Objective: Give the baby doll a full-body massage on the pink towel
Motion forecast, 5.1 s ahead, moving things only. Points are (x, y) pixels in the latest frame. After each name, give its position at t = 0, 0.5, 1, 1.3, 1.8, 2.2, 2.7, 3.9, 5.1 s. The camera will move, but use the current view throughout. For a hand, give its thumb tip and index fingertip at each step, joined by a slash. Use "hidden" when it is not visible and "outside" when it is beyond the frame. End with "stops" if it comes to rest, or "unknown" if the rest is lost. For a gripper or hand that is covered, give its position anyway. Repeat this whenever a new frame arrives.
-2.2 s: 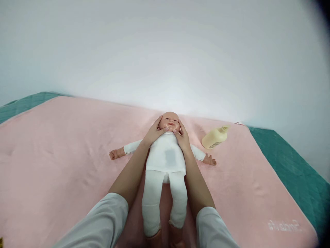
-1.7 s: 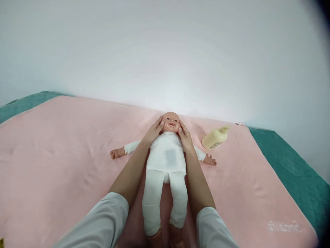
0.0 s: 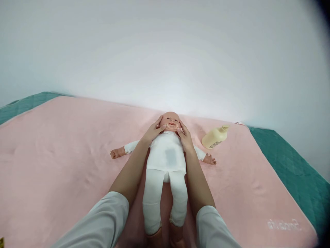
left hand: (166, 125)/(162, 116) (162, 120)/(163, 116) (162, 119)/(164, 116) (164, 120)/(163, 116) (146, 123)/(150, 121) (128, 154)/(133, 154) (119, 149)/(123, 151) (109, 140)/(107, 137) (185, 112)/(194, 116)
right hand: (178, 127)/(179, 119) (181, 126)/(179, 120) (181, 126)/(178, 120) (180, 126)/(179, 120) (201, 131)/(200, 124) (203, 165)/(200, 163) (212, 161)/(210, 161) (234, 151)/(236, 147) (217, 120)/(217, 120)

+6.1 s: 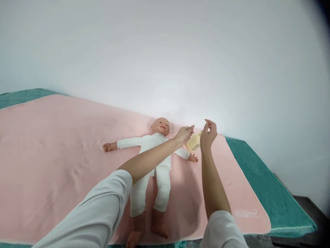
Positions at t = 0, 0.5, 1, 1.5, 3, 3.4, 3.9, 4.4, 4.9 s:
left hand: (194, 124)/(194, 125) (164, 136)/(170, 125) (164, 134)/(164, 125) (161, 139)/(164, 125) (154, 151)/(153, 155) (153, 150)/(153, 154) (157, 151)/(157, 157) (160, 159)/(164, 163) (158, 155)/(162, 147)
right hand: (207, 124)/(204, 120) (159, 137)/(150, 139) (167, 140)/(163, 129) (165, 145)/(157, 131) (158, 158)/(151, 155) (161, 153)/(158, 143) (167, 149)/(164, 142) (170, 148)/(167, 143) (172, 146)/(169, 143)

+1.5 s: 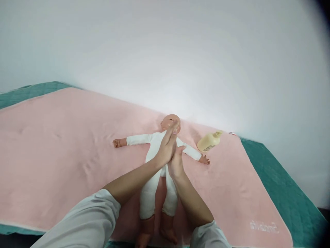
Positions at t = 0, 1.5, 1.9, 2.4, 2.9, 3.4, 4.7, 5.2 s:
left hand: (173, 139)/(177, 123) (164, 151)/(164, 154) (164, 149)/(163, 154) (167, 151)/(167, 157) (171, 160)/(174, 164) (168, 155)/(172, 146) (156, 141)/(162, 135) (156, 141)/(161, 135)
right hand: (178, 146)/(169, 130) (168, 159)/(161, 155) (171, 153)/(168, 141) (177, 148)/(174, 140) (180, 147)/(177, 142) (183, 146)/(179, 142) (174, 161)/(164, 165) (170, 160)/(162, 151)

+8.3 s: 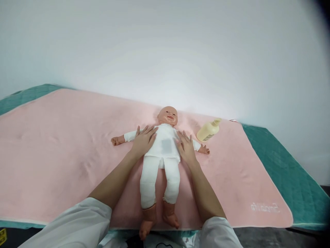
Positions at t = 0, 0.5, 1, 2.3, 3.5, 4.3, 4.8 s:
left hand: (155, 134)/(158, 128) (154, 134)/(157, 128) (154, 134)/(157, 128) (170, 160)/(176, 160) (160, 138)/(164, 130) (157, 136)/(159, 128) (157, 136)/(159, 128)
right hand: (177, 140)/(176, 132) (168, 155)/(158, 151) (170, 145)/(165, 136) (177, 140)/(176, 134) (177, 141)/(175, 134) (166, 157)/(160, 156) (167, 151)/(161, 144)

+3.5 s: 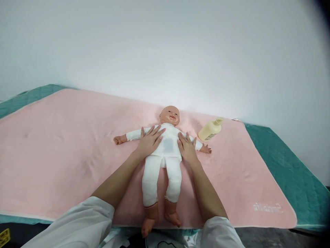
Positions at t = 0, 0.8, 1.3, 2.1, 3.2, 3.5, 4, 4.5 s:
left hand: (162, 137)/(165, 129) (159, 135)/(161, 127) (159, 135)/(161, 127) (160, 136)/(162, 127) (149, 137)/(148, 128) (123, 152)/(120, 145) (124, 144)/(123, 142) (122, 131)/(123, 134)
right hand: (179, 140)/(177, 133) (168, 156)/(161, 156) (168, 150)/(162, 143) (174, 142)/(174, 133) (190, 149)/(187, 143) (197, 155)/(192, 155) (203, 155)/(198, 153) (206, 149)/(197, 148)

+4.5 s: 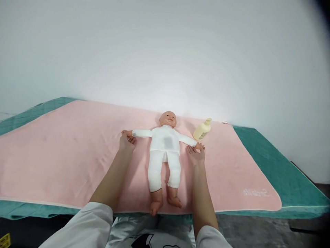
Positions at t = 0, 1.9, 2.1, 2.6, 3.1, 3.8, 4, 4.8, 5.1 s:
right hand: (200, 145)/(193, 145) (203, 141)/(201, 140) (204, 141)/(203, 141) (205, 141)/(201, 140) stops

